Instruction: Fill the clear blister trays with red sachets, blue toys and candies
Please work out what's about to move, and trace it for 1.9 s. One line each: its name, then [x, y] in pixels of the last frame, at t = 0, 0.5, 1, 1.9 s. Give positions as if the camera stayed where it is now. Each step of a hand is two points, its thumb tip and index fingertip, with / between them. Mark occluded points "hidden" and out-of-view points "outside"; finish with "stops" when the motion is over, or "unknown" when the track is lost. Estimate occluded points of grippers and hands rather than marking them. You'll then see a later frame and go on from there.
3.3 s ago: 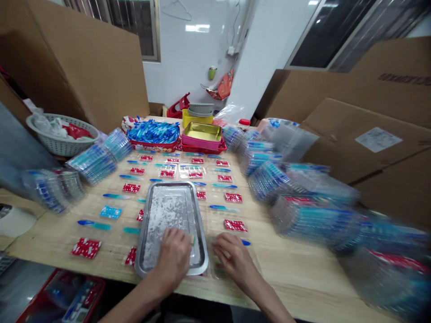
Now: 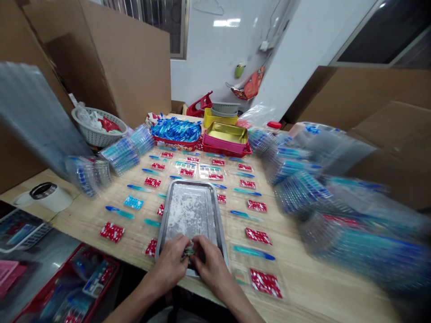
left hand: [182, 258]/[191, 252] [183, 258]/[191, 255] [182, 255]/[190, 252] [230, 270]/[231, 243]
right hand: [196, 258]/[191, 249] [195, 258]/[190, 250] [198, 258]/[191, 251] [250, 230]/[246, 230]

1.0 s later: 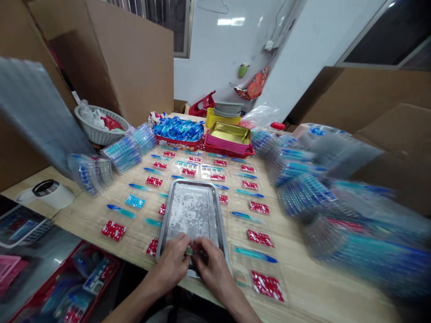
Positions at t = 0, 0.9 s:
left hand: [183, 256]/[191, 253] [231, 272]/[233, 244]
right hand: [200, 259]/[192, 251] [252, 231]/[248, 232]

